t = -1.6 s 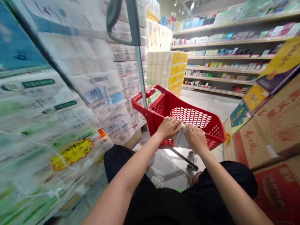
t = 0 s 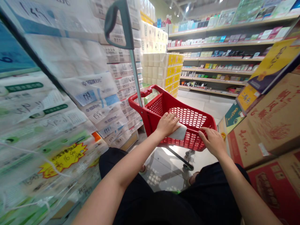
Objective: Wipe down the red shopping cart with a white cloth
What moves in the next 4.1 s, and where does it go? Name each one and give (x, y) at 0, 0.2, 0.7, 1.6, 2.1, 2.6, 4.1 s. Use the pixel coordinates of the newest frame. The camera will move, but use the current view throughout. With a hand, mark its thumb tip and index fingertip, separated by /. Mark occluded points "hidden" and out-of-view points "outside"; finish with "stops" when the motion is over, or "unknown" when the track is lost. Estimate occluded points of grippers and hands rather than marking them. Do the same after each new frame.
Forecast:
red shopping cart: (172, 121) (172, 121) (166, 120) (163, 122) stops
white cloth: (177, 131) (173, 129) (191, 142) (146, 121) (185, 140) (155, 124) (158, 134)
left hand: (180, 125)/(178, 119) (173, 125)/(169, 121) (197, 138)/(195, 133) (150, 120)/(151, 116) (187, 145)/(194, 137) (160, 135)/(158, 124) (161, 141)/(163, 134)
right hand: (200, 133)/(200, 131) (200, 135)/(204, 140) (194, 136)/(196, 132) (189, 138)/(190, 136) (190, 142)/(192, 136) (187, 142)/(189, 137) (186, 141)/(187, 137)

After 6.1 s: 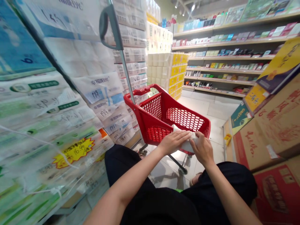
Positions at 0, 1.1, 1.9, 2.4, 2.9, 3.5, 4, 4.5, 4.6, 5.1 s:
red shopping cart: (167, 121) (168, 121) (173, 123) (175, 123) (175, 122) (172, 122) (172, 122) (170, 122) stops
white cloth: (186, 140) (203, 147) (200, 145) (192, 152) (184, 152) (187, 151) (172, 155) (184, 151) (185, 151) (184, 128)
left hand: (184, 143)/(192, 137) (172, 127)/(169, 128) (166, 123)/(167, 123) (165, 122)/(167, 123) (179, 148)/(178, 149) (170, 148)/(173, 144) (172, 149)/(172, 139) (170, 149)/(166, 150) (168, 150)/(163, 150) (165, 147)/(161, 148)
right hand: (192, 141)/(196, 133) (204, 144)/(201, 139) (204, 139)/(202, 139) (195, 145)/(194, 147) (185, 145)/(187, 148) (188, 147)/(189, 147) (168, 147)/(168, 144) (188, 150)/(182, 145) (189, 150)/(183, 145) (189, 123)/(185, 119)

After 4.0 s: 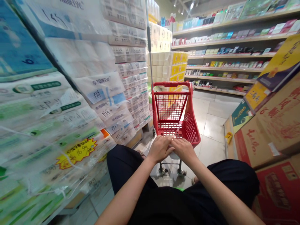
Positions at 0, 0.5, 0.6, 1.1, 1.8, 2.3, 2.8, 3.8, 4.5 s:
white cloth: (174, 154) (186, 150) (188, 149) (186, 127) (188, 139) (186, 121) (186, 145) (182, 151) (183, 147)
left hand: (175, 148)/(174, 138) (172, 148)/(168, 149) (170, 149)/(165, 149) (168, 146)/(163, 147) (172, 149)/(167, 150) (168, 150)/(162, 151) (170, 151)/(164, 151) (166, 148)/(166, 150) (164, 146)/(164, 149)
right hand: (171, 146)/(170, 143) (190, 149)/(185, 144) (191, 148)/(185, 144) (191, 121)/(186, 118) (196, 138)/(190, 134) (189, 119)/(185, 116) (194, 149)/(187, 141) (183, 150)/(182, 148) (184, 150)/(182, 145)

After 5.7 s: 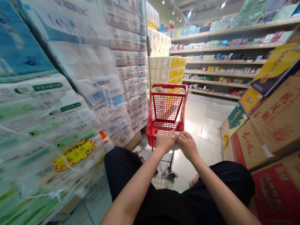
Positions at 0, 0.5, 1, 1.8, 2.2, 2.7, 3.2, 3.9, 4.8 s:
red shopping cart: (167, 118) (167, 119) (166, 118) (168, 119) (167, 118) (170, 117) (171, 116) stops
white cloth: (176, 140) (180, 128) (177, 136) (181, 124) (181, 135) (186, 134) (168, 137) (177, 139) (173, 140)
left hand: (177, 136)/(174, 132) (180, 140)/(174, 139) (177, 141)/(171, 138) (181, 142)/(176, 138) (180, 140)/(178, 131) (164, 125)/(164, 127) (165, 124)/(165, 125) (172, 124)/(170, 126) (176, 139)/(177, 135)
right hand: (176, 141)/(176, 139) (185, 124)/(181, 121) (179, 141)/(176, 137) (183, 122)/(180, 119) (180, 135)/(178, 135) (186, 133)/(184, 132) (168, 138)/(165, 130) (171, 138)/(170, 131) (187, 134)/(184, 130)

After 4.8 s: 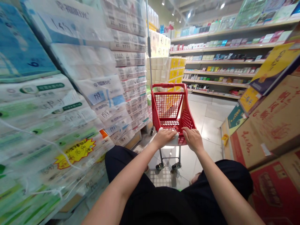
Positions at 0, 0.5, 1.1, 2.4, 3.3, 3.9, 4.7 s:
red shopping cart: (172, 116) (172, 115) (171, 116) (172, 117) (180, 116) (180, 117) (175, 119)
white cloth: (172, 139) (163, 133) (165, 136) (169, 140) (192, 143) (178, 132) (172, 129)
left hand: (175, 138)/(176, 134) (170, 133)/(167, 130) (167, 137)/(171, 133) (172, 138)/(171, 136) (193, 143)/(194, 137) (181, 129)/(182, 127) (174, 125)/(173, 123)
right hand: (185, 132)/(183, 129) (175, 135)/(178, 132) (179, 138)/(179, 136) (184, 141)/(185, 137) (196, 131)/(191, 133) (190, 136)/(190, 136) (196, 142)/(201, 144)

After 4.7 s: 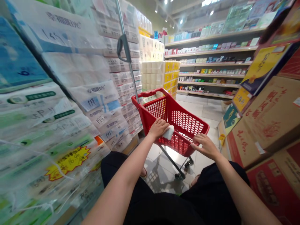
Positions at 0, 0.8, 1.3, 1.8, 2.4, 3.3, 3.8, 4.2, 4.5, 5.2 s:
red shopping cart: (171, 122) (163, 122) stops
white cloth: (168, 132) (182, 141) (152, 125) (165, 132) (176, 138) (164, 132) (179, 142) (178, 141) (182, 142) (139, 116)
left hand: (169, 128)/(169, 126) (185, 138)/(184, 134) (153, 123)/(154, 118) (167, 129)/(167, 125) (175, 135)/(176, 132) (166, 128)/(164, 124) (179, 137)/(184, 129) (172, 133)/(177, 128) (181, 138)/(183, 134) (137, 115)/(140, 109)
right hand: (192, 144)/(196, 146) (185, 140)/(185, 139) (180, 141)/(187, 140) (179, 141)/(186, 140) (181, 140)/(185, 139) (179, 140)/(181, 133) (181, 136)/(180, 130) (180, 136)/(179, 133) (186, 133)/(183, 131) (184, 135)/(181, 130)

